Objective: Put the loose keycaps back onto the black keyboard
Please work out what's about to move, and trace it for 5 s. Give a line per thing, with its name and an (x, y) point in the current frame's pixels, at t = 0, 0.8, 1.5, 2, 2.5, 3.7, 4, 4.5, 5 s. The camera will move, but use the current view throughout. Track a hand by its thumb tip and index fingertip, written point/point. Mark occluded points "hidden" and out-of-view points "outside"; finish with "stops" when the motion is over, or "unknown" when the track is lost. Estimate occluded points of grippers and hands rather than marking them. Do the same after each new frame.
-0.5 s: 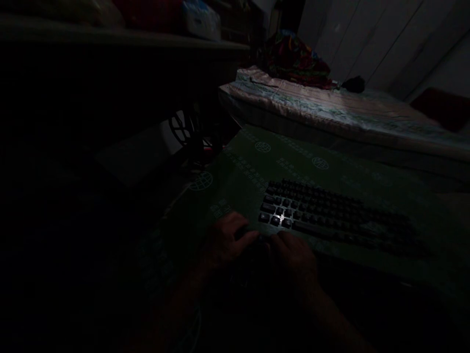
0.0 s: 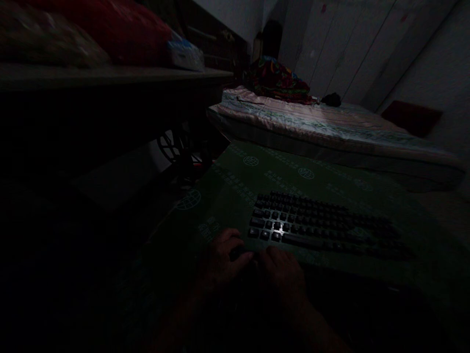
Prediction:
small black keycap: (272, 193) (272, 193) hidden hidden hidden (261, 250) (261, 252) hidden hidden
right hand: (258, 258)/(260, 261) (261, 255)/(258, 261) (288, 195)/(283, 198) (278, 191)/(273, 191) (277, 190)/(277, 192) (265, 258)/(263, 263) (265, 258)/(262, 263) (262, 266)/(257, 259) (257, 274)/(258, 259)

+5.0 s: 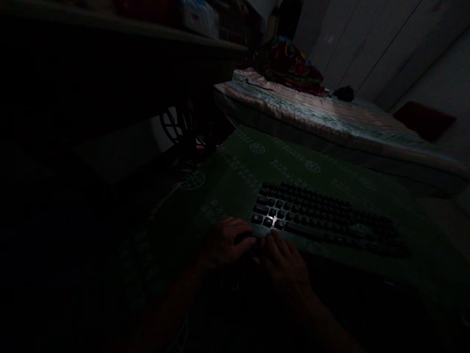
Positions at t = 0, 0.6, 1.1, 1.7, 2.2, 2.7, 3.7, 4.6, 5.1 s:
small black keycap: (283, 184) (283, 184) (283, 184) (283, 184) (283, 184) hidden hidden (270, 238) (268, 242)
right hand: (257, 258)/(258, 244) (279, 256)/(277, 249) (277, 252)/(276, 248) (275, 252)/(274, 246) (290, 229)/(282, 227) (289, 183)/(283, 179) unknown

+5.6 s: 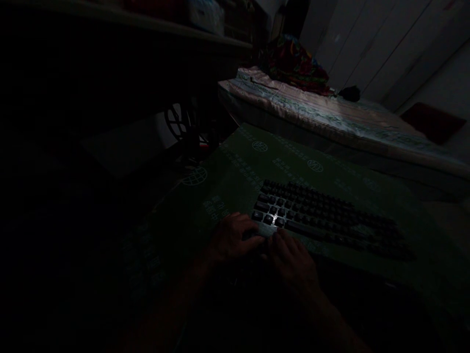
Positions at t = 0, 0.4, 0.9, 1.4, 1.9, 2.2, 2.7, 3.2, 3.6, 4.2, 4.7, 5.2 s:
small black keycap: (290, 184) (290, 184) (290, 184) (290, 184) (290, 184) (290, 184) (290, 184) hidden hidden hidden (289, 220) (281, 230)
right hand: (267, 253)/(267, 242) (273, 252)/(270, 242) (284, 245)/(281, 248) (281, 243)/(279, 246) (281, 242)/(278, 245) (282, 242)/(278, 244) (297, 235)/(289, 233) (301, 184)/(294, 183) (296, 182)/(291, 183) (292, 182)/(292, 185) (292, 230)/(284, 230) (280, 240)/(276, 244)

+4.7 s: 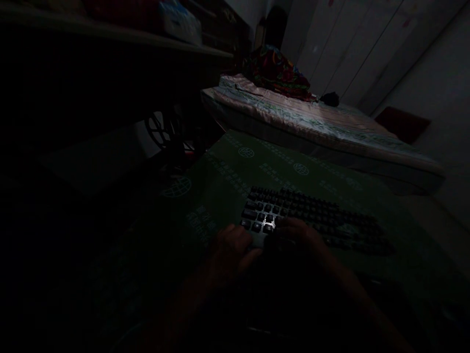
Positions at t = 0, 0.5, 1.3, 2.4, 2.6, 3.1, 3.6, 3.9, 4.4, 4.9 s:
small black keycap: (278, 227) (270, 239) (267, 244) hidden hidden hidden hidden hidden hidden hidden
right hand: (280, 237)/(273, 238) (269, 249)/(265, 253) (269, 250)/(267, 257) (263, 268)/(258, 256) (266, 265)/(264, 255) (284, 259)/(281, 256) (279, 257)/(278, 252) (280, 256)/(278, 252) (282, 257)/(279, 252) (286, 254)/(281, 249)

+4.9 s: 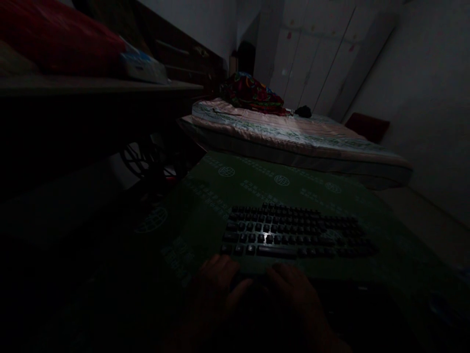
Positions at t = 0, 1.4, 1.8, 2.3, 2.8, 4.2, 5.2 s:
small black keycap: (264, 206) hidden (265, 206) (267, 272) (264, 278) hidden hidden
right hand: (271, 279)/(267, 274) (268, 204)/(268, 206) (268, 207)/(263, 209) (271, 279)/(264, 280) (268, 284)/(263, 285) (270, 300)/(261, 283) (278, 296)/(268, 278)

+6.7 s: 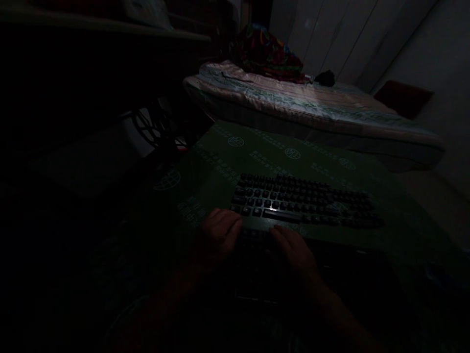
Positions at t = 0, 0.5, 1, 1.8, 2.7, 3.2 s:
left hand: (240, 221)/(244, 224) (229, 224)/(232, 226) (228, 223)/(232, 223) (235, 229)/(234, 229) (224, 215)/(227, 222) (218, 211)/(224, 215)
right hand: (271, 250)/(269, 232) (270, 250)/(267, 233) (271, 250)/(266, 236) (267, 250)/(263, 239) (268, 257)/(262, 246) (268, 259)/(267, 239)

